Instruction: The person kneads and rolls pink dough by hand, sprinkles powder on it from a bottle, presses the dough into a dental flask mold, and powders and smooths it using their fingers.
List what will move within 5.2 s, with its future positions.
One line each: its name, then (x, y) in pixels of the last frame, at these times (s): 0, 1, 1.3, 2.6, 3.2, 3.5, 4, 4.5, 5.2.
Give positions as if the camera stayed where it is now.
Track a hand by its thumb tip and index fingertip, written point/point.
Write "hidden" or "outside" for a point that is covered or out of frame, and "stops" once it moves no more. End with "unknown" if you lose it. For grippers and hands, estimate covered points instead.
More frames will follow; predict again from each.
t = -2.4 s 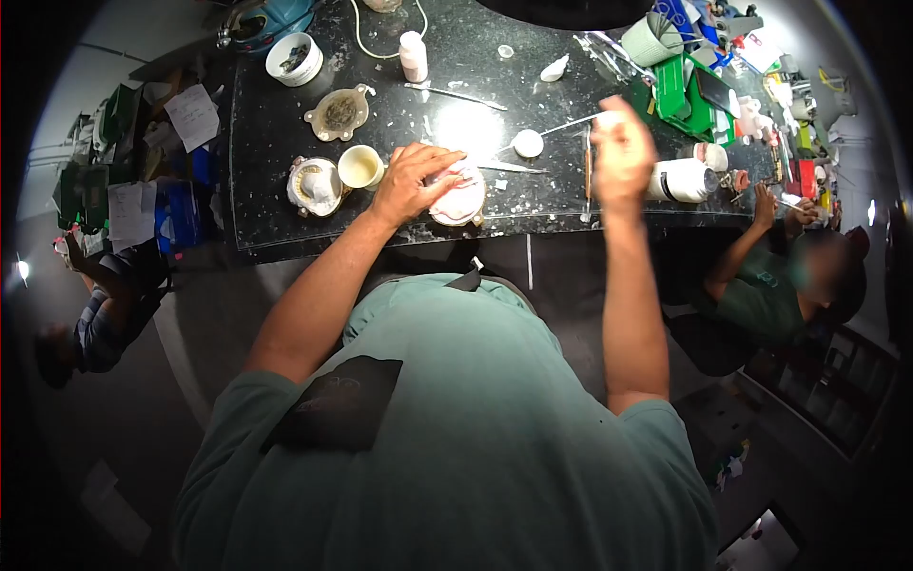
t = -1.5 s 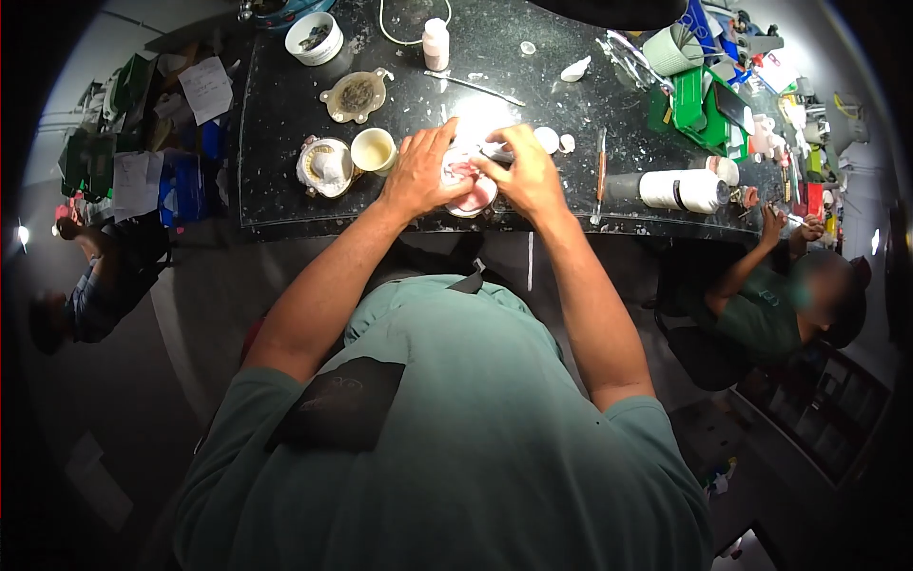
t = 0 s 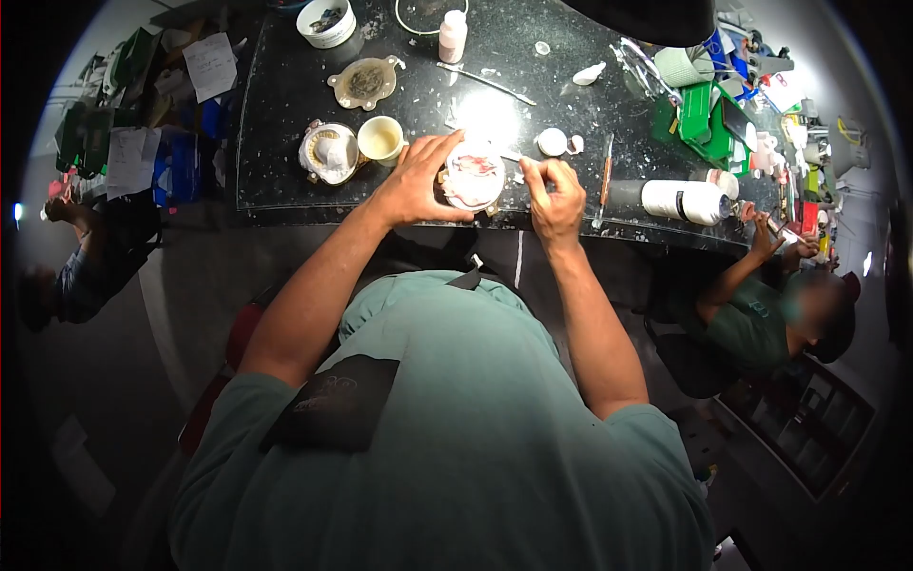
left hand: (467, 217)/(460, 130) (461, 209)/(459, 139) (463, 209)/(449, 141) (453, 190)/(452, 180) (338, 199)/(341, 188) (234, 316)/(239, 313) (331, 285)/(323, 279) (446, 203)/(449, 160) (445, 196)/(457, 166)
right hand: (523, 166)/(532, 179) (461, 210)/(453, 184) (467, 205)/(461, 181) (459, 197)/(458, 179) (466, 192)/(468, 184) (479, 195)/(478, 177) (486, 196)/(476, 177) (482, 211)/(462, 173) (495, 215)/(474, 176)

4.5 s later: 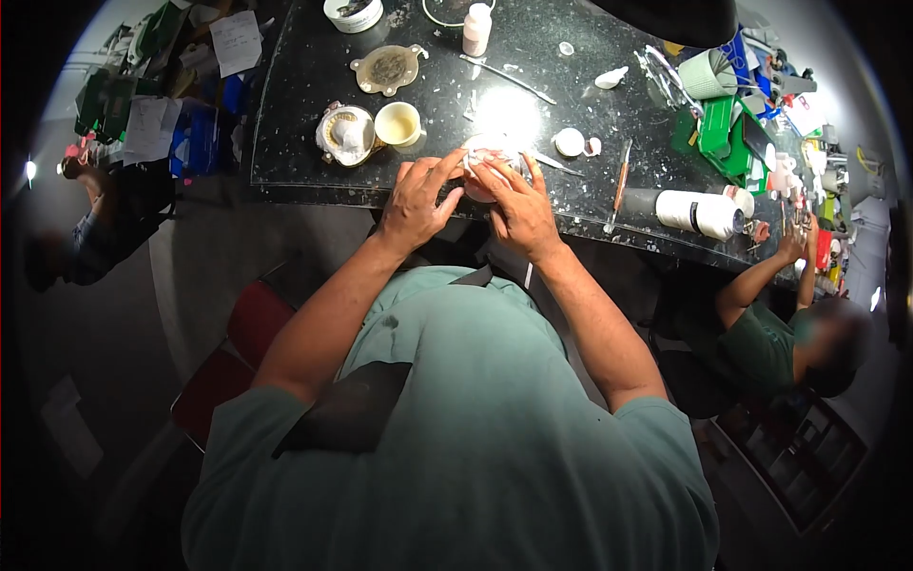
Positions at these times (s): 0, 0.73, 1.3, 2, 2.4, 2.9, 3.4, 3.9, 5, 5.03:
large white powder bottle: (699, 213) (699, 213) (699, 213) (704, 215) (654, 188) (564, 182) (569, 182) (583, 176) (557, 165) (557, 165)
left hand: (457, 193)/(464, 149) (458, 186)/(471, 156) (328, 265)/(329, 250) (320, 272)/(315, 266) (307, 295)/(304, 291) (327, 306)/(336, 324) (316, 305)/(326, 321) (327, 308)/(331, 309) (332, 307)/(336, 321) (333, 307)/(337, 321)
right hand: (493, 204)/(476, 164) (506, 210)/(487, 167) (601, 226)/(587, 234) (696, 229)/(729, 219) (634, 205)/(677, 168) (570, 207)/(565, 156) (575, 202)/(561, 156) (589, 196)/(575, 147) (565, 187)/(540, 137) (566, 186)/(541, 137)

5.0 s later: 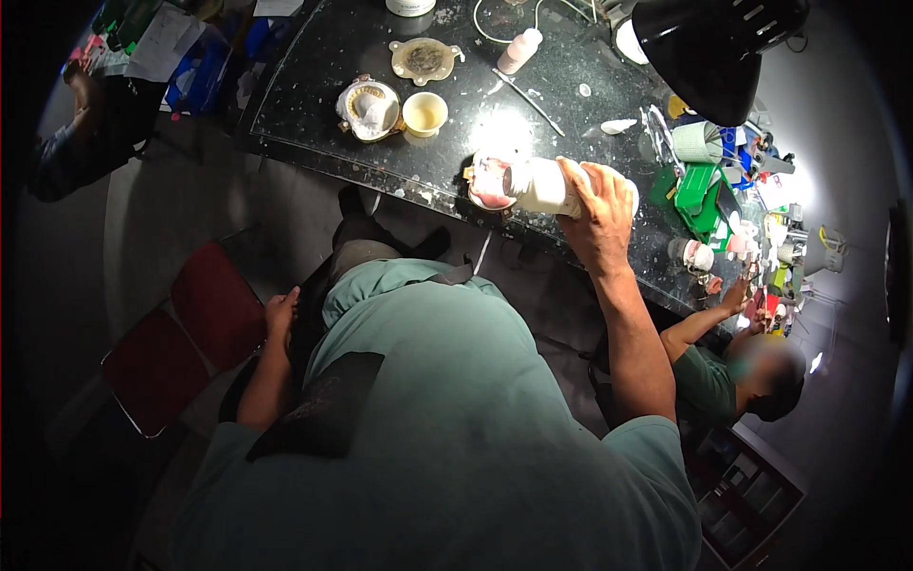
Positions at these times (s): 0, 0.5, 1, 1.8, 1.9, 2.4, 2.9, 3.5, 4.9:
brass dental flask with pink dough: (494, 181) (494, 181) (494, 181) (494, 181) (494, 181) (494, 181) (494, 181) (494, 181) (522, 211)
large white powder bottle: (568, 188) (572, 183) (579, 170) (580, 173) (575, 180) (561, 188) (567, 202) (667, 222) (673, 225)
left hand: (294, 285)/(294, 300) (287, 280)/(293, 298) (293, 286)/(299, 299) (303, 288)/(307, 307) (298, 292)/(305, 307) (306, 284)/(311, 304) (339, 263)/(350, 286) (469, 219)/(489, 148) (527, 259)/(520, 174)
right hand: (568, 209)/(563, 161) (575, 203)/(573, 158) (579, 190)/(580, 144) (577, 192)/(574, 148) (573, 198)/(567, 156) (561, 213)/(552, 166) (565, 225)/(562, 184) (638, 214)/(671, 216) (538, 336)/(527, 344)

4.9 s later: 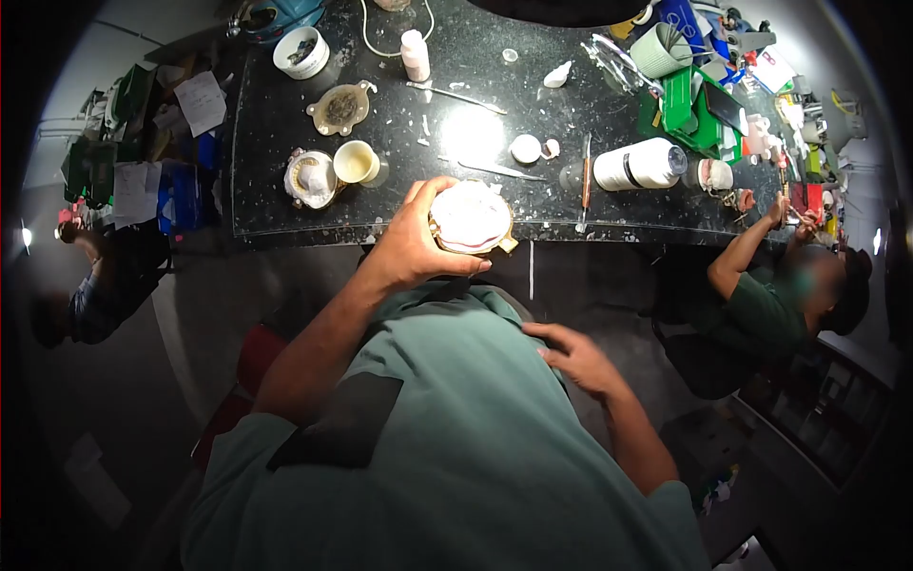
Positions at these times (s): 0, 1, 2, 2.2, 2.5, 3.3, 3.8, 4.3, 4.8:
brass dental flask with pink dough: (471, 218) (493, 284) (494, 277) (480, 236) (481, 225) (481, 227) (481, 239) (482, 240) (486, 250)
left hand: (481, 270)/(451, 183) (489, 336)/(503, 223) (488, 327)/(495, 219) (493, 281)/(454, 185) (495, 269)/(453, 174) (495, 281)/(453, 172) (489, 298)/(454, 183) (497, 293)/(460, 187) (496, 305)/(472, 194)
right hand: (546, 332)/(539, 341) (512, 320)/(492, 288) (492, 325)/(474, 292) (490, 314)/(475, 274) (479, 300)/(470, 259) (501, 310)/(489, 271) (492, 316)/(481, 281) (486, 310)/(471, 278) (526, 318)/(507, 279)

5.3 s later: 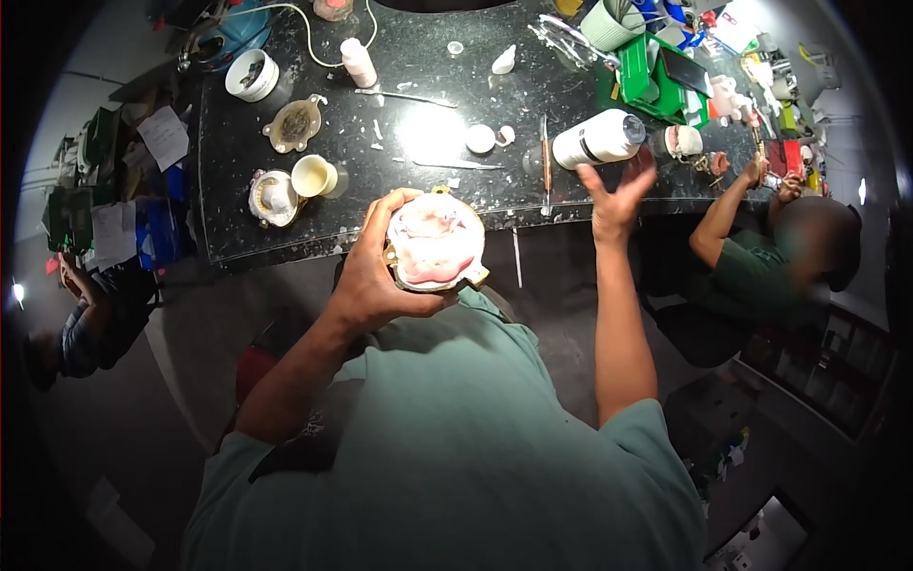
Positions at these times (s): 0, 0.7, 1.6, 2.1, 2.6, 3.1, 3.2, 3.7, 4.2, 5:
brass dental flask with pink dough: (435, 241) (451, 242) (463, 242) (461, 258) (475, 282) (479, 277) (475, 277) (481, 277) (485, 275) (489, 279)
large white powder bottle: (599, 140) (529, 183) (609, 141) (621, 151) stops
left hand: (443, 296)/(415, 194) (463, 303)/(438, 202) (472, 311)/(452, 184) (464, 329)/(460, 204) (469, 345)/(483, 222) (482, 332)/(471, 205) (481, 330)/(467, 203) (481, 328)/(475, 205) (484, 325)/(478, 205) (484, 326)/(485, 213)
right hand: (585, 162)/(637, 145) (535, 193)/(521, 141) (583, 150)/(615, 119) (655, 231)/(649, 168) (489, 320)/(476, 257) (482, 304)/(478, 233) (494, 309)/(490, 240) (486, 294)/(483, 234) (485, 291)/(478, 242) (489, 300)/(477, 252)

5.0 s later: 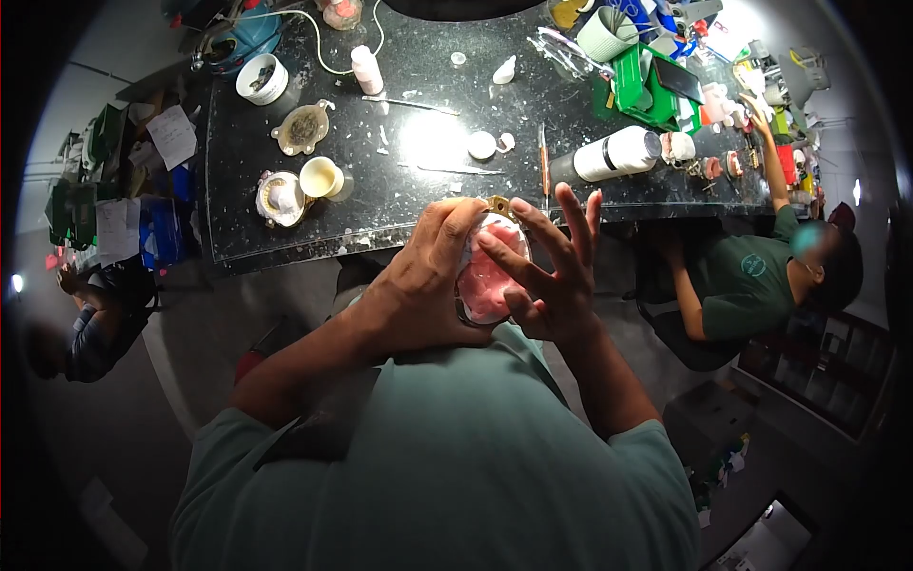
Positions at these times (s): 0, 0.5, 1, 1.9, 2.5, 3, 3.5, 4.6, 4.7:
left hand: (488, 317)/(490, 203) (488, 317)/(493, 202) (489, 318)/(487, 198) (485, 314)/(470, 191) (487, 320)/(474, 212) (486, 317)/(474, 198) (481, 316)/(487, 196) stops
right hand: (494, 287)/(482, 242) (493, 282)/(485, 241) (492, 295)/(482, 245) (487, 305)/(485, 241) (500, 309)/(494, 240) (509, 290)/(504, 228) (504, 281)/(506, 226) (502, 319)/(480, 281) (508, 318)/(491, 278)

